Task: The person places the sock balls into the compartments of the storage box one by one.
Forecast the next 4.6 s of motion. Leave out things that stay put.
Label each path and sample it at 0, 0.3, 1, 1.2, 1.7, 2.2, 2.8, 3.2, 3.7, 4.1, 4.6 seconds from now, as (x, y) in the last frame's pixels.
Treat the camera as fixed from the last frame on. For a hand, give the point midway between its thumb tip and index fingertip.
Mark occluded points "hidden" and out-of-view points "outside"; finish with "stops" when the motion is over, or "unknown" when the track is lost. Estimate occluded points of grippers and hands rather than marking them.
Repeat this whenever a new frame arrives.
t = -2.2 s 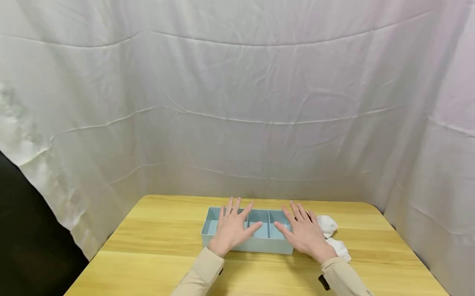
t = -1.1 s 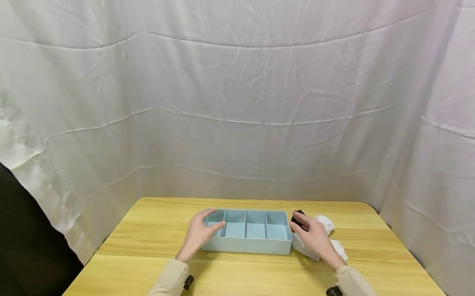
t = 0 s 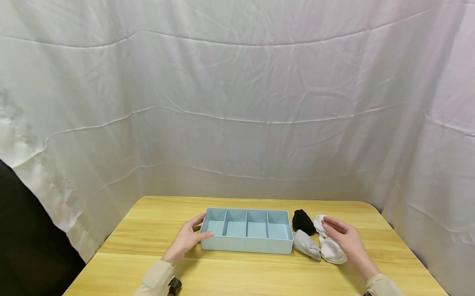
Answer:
larger white sock ball: (332, 252) (332, 252) (332, 252) (332, 252) (332, 252) (332, 252) (333, 254) (334, 254) (333, 243) (323, 233) (311, 225)
right hand: (325, 221) (330, 223) (334, 232) (334, 235) (333, 241) (333, 245) (333, 246) (334, 246) (333, 237) (326, 228) (313, 221)

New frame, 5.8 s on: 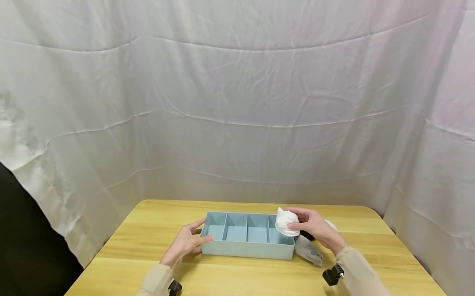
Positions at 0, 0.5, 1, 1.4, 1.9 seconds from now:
larger white sock ball: (286, 222) (281, 225) (280, 229) stops
right hand: (287, 218) (281, 220) stops

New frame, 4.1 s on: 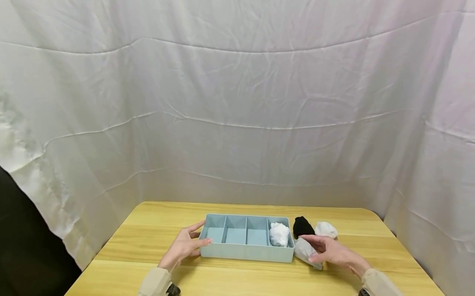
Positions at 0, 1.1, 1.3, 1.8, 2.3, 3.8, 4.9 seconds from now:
gray sock ball: (307, 252) (305, 241) (303, 236) (303, 230) (292, 227) (262, 222) (255, 235)
right hand: (307, 247) (308, 234) (306, 230) (306, 225) (294, 221) (266, 214) (268, 216)

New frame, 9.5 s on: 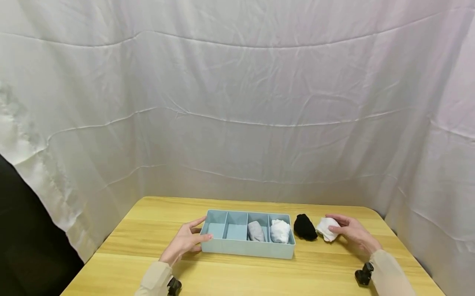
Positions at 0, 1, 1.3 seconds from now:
smaller white sock ball: (328, 229) (312, 217) (305, 216)
right hand: (327, 221) (315, 211) (307, 210)

